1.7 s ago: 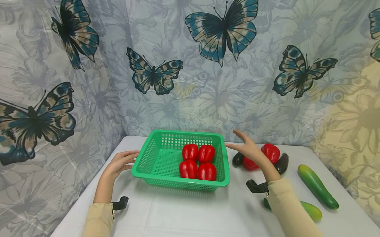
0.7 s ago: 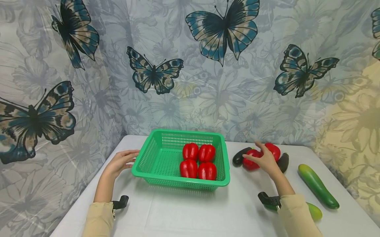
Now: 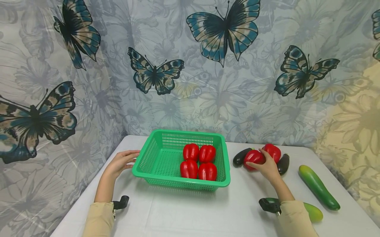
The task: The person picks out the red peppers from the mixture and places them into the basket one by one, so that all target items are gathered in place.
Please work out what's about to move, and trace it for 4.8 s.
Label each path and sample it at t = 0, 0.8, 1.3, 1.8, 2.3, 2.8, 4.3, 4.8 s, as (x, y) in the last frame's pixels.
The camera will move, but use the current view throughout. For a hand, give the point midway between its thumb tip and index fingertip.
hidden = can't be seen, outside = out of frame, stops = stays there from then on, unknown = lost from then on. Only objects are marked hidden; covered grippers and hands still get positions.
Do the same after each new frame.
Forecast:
red bell pepper: (254, 160) (255, 159) (253, 152) (247, 145) (237, 138) (223, 136) (189, 144) (182, 149)
right hand: (261, 156) (263, 157) (262, 150) (257, 142) (247, 136) (232, 134) (195, 140) (187, 145)

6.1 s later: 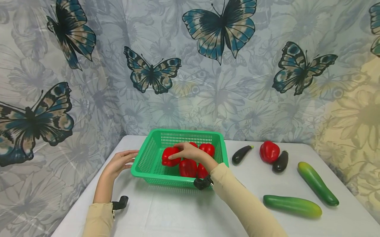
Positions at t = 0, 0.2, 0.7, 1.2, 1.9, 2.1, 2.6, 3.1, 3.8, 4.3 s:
red bell pepper: (172, 157) (171, 158) (170, 162) (170, 165) stops
right hand: (176, 152) (175, 154) (173, 158) (173, 163) (173, 159) (175, 156) (186, 147) (204, 139) (239, 136) (267, 137)

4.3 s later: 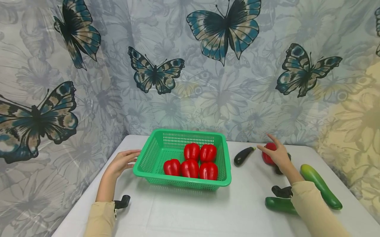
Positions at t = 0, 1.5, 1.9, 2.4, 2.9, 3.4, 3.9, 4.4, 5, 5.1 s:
red bell pepper: (271, 153) (270, 153) (265, 151) (248, 141) (230, 132) (216, 132) (203, 134) (194, 137) (188, 140) (186, 140)
right hand: (270, 139) (279, 151) (274, 149) (257, 139) (239, 131) (224, 130) (210, 132) (201, 135) (193, 137) (191, 138)

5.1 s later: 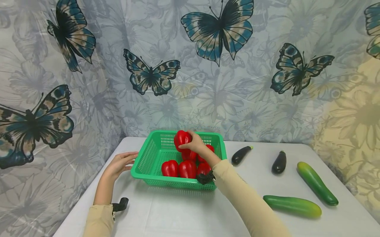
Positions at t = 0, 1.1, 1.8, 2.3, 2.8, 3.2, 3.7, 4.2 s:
red bell pepper: (183, 141) (175, 146) (174, 149) stops
right hand: (188, 138) (179, 143) (178, 147) (178, 148) (178, 149) (177, 149) (178, 148) (183, 142)

